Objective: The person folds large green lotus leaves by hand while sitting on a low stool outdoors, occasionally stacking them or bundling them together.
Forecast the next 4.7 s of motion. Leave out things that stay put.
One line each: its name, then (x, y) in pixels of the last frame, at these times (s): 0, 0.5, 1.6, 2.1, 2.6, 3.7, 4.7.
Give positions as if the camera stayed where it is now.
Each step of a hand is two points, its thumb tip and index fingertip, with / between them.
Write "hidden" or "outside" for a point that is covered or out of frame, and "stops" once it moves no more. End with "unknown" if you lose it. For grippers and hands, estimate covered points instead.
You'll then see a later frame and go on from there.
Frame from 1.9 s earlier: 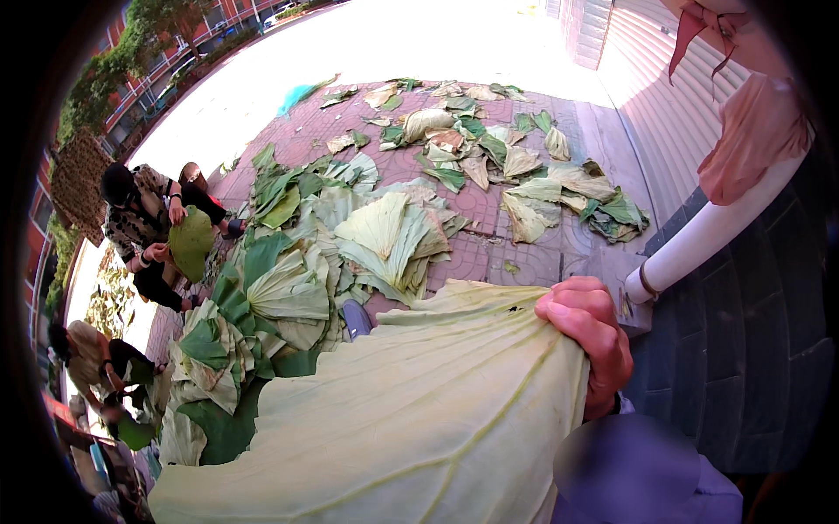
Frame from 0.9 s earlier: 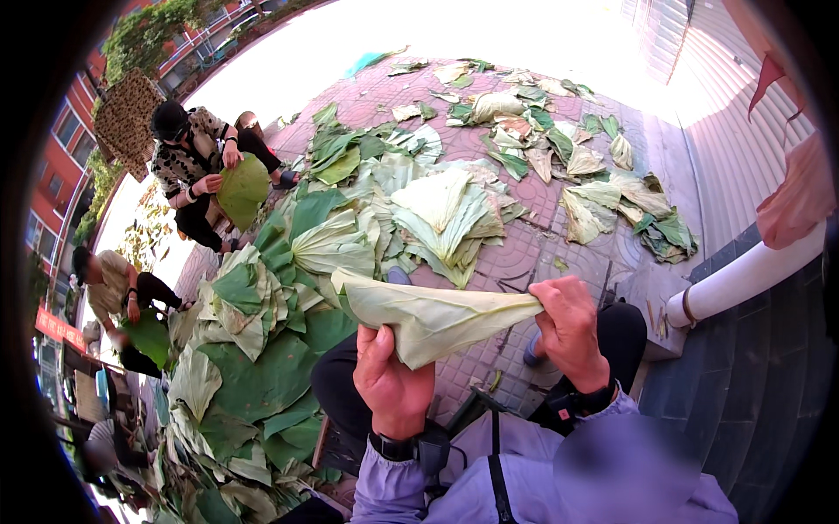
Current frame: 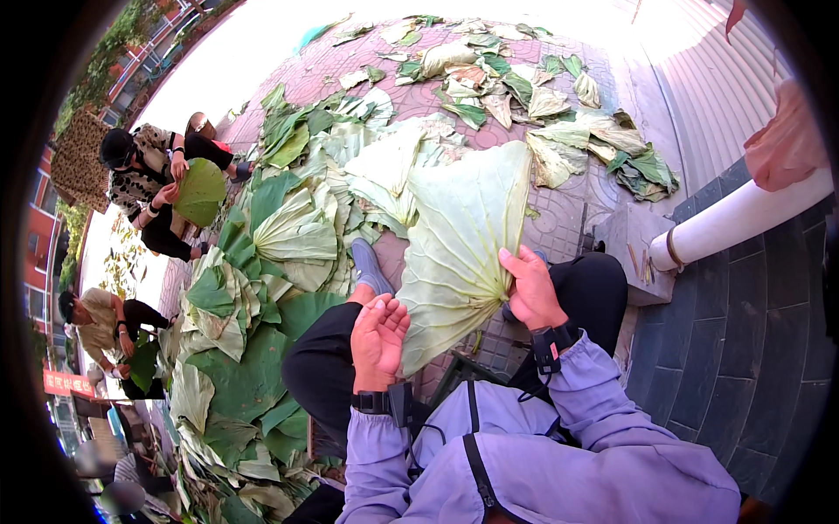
large pale green lotus leaf: (461, 242) (477, 263) (442, 283) (429, 291) (433, 284) (438, 315) (433, 259)
left hand: (379, 303)/(384, 298) (442, 322)/(435, 295) (407, 326)/(406, 313) (400, 332)/(403, 316) (408, 331)/(409, 313) (429, 324)/(421, 301) (412, 267)/(414, 237)
right hand: (502, 251)/(492, 241) (486, 260)/(480, 255) (443, 306)/(443, 309) (440, 320)/(441, 322) (437, 327)/(438, 326) (440, 329)/(447, 318) (451, 270)/(446, 261)

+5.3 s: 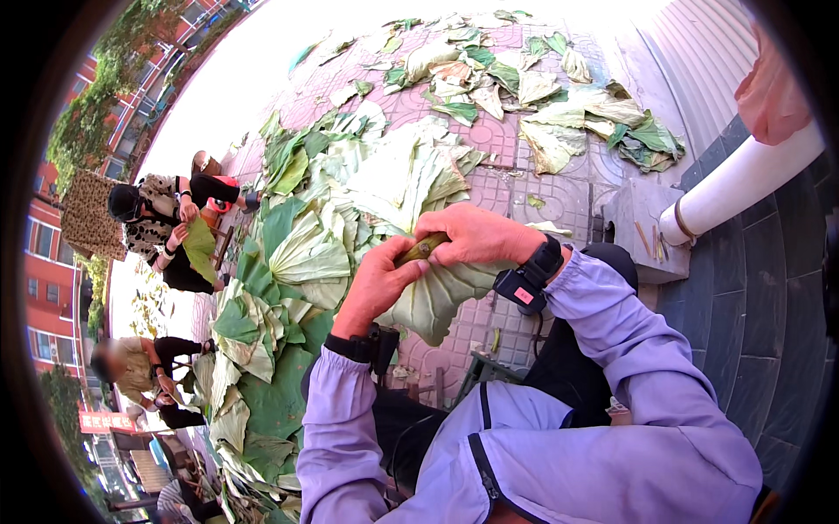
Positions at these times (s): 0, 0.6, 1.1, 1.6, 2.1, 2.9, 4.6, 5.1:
large pale green lotus leaf: (435, 282) (431, 295) (435, 301) (446, 305) (447, 303) (450, 291) (450, 285) (444, 281)
left hand: (424, 265)/(423, 255) (420, 269)/(413, 265) (421, 263)/(415, 261) (425, 266)/(423, 267) (437, 276)/(432, 274) (434, 264)/(430, 252) (438, 260)/(450, 245) (441, 256)/(451, 243)

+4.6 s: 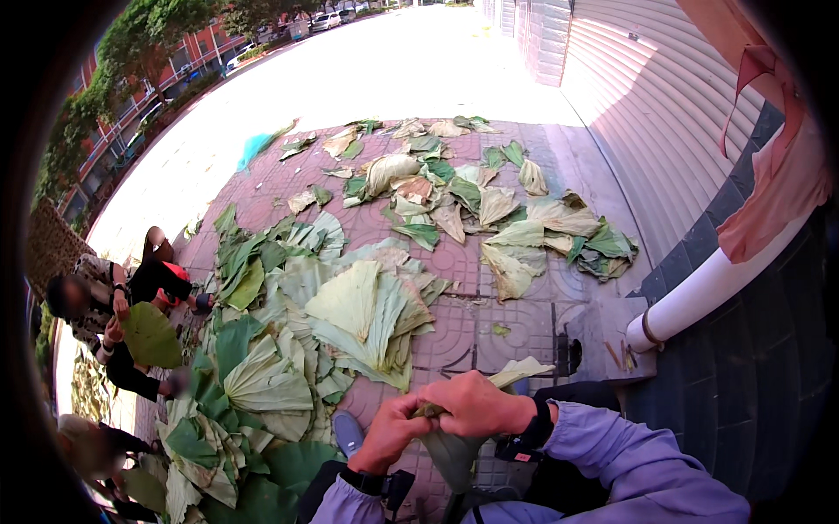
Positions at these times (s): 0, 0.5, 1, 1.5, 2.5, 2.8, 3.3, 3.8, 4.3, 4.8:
large pale green lotus leaf: (451, 448) (445, 446) (445, 436) (446, 440) (442, 444) (440, 442) (434, 446) (434, 444) (430, 444) (445, 444)
left hand: (434, 422)/(444, 406) (439, 421)/(446, 406) (429, 417)/(427, 409) (431, 419)/(436, 410) (436, 420)/(435, 418) (432, 419)/(429, 415) (431, 420)/(431, 415) (430, 419)/(430, 409) stops

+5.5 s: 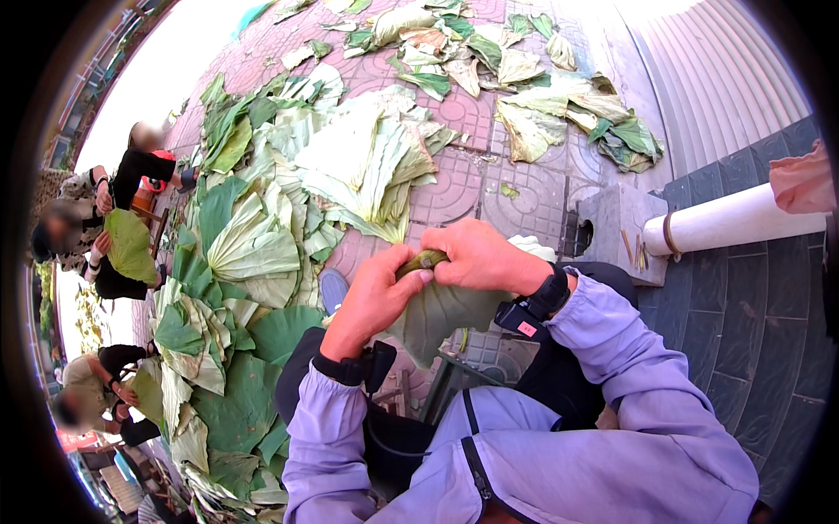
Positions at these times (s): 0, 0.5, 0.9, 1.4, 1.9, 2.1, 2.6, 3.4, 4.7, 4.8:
large pale green lotus leaf: (439, 307) (438, 307) (442, 307) (444, 319) (441, 307) (442, 313) (446, 309) (452, 294) (449, 312) (452, 311)
right hand: (438, 270)/(435, 254) (437, 270)/(415, 248) (439, 272)/(412, 253) (442, 278)/(413, 256) (440, 271)/(428, 257) (443, 282)/(429, 266) (442, 277)/(434, 269) (445, 281)/(434, 273) (435, 287)/(439, 274) (438, 286)/(436, 275)

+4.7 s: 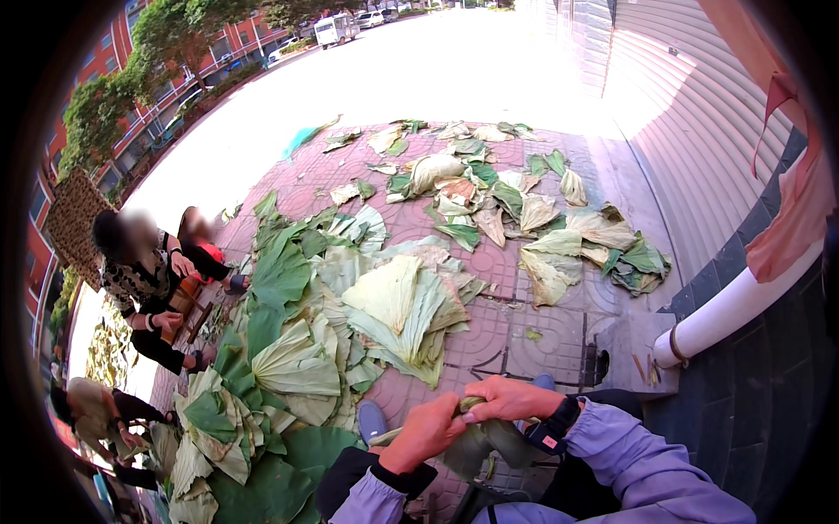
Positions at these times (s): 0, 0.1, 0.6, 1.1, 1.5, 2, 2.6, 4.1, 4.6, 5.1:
large pale green lotus leaf: (478, 439) (481, 438) (478, 440) (480, 445) (478, 451) (481, 436) (479, 437) (473, 397) (475, 376) (506, 356)
left hand: (468, 418)/(455, 410) (470, 417)/(455, 409) (462, 417)/(451, 412) (465, 421)/(458, 412) (468, 422)/(468, 411) (469, 419)/(459, 411) (460, 414)/(450, 411) (443, 406)/(441, 398) (433, 395)/(425, 384) (438, 372)/(435, 359)
right hand: (467, 419)/(471, 410) (470, 419)/(468, 411) (464, 420)/(469, 412) (466, 423)/(469, 416) (467, 422)/(464, 418) (467, 423)/(461, 413) (462, 417)/(467, 406) (481, 382)/(480, 374) (504, 372)/(508, 361) (538, 347)/(542, 341)

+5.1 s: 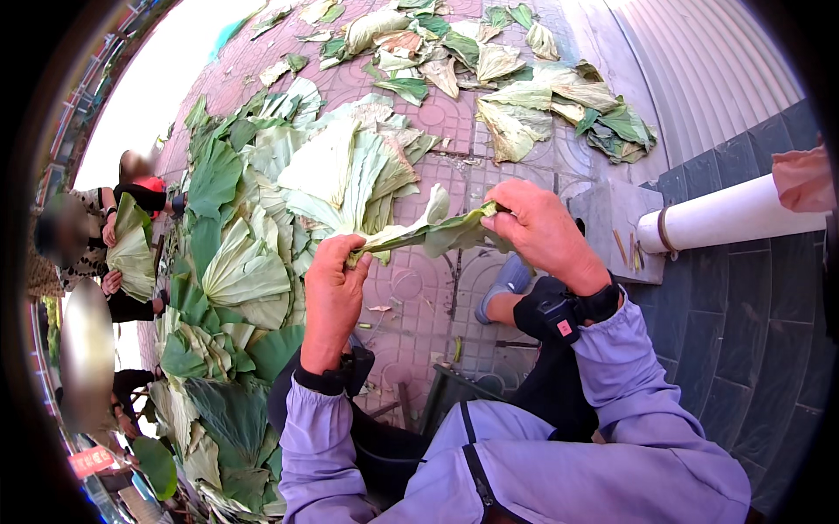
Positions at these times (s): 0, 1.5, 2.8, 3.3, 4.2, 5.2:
large pale green lotus leaf: (448, 231) (451, 224) (481, 194) (470, 205) (452, 238) (421, 244)
fan-shaped lotus leaf piece: hidden (339, 231) (405, 267) (411, 302) (435, 343) (438, 361)
left hand: (367, 258)/(360, 242) (312, 268)/(303, 254) (375, 271)/(364, 259) (419, 330)/(403, 320) (465, 382)/(459, 379) (412, 290)/(408, 272)
right hand: (491, 219)/(497, 210) (507, 183)/(525, 185) (525, 173)/(542, 177) (507, 186)/(522, 183) (485, 215)/(497, 207) (462, 231)/(475, 227)

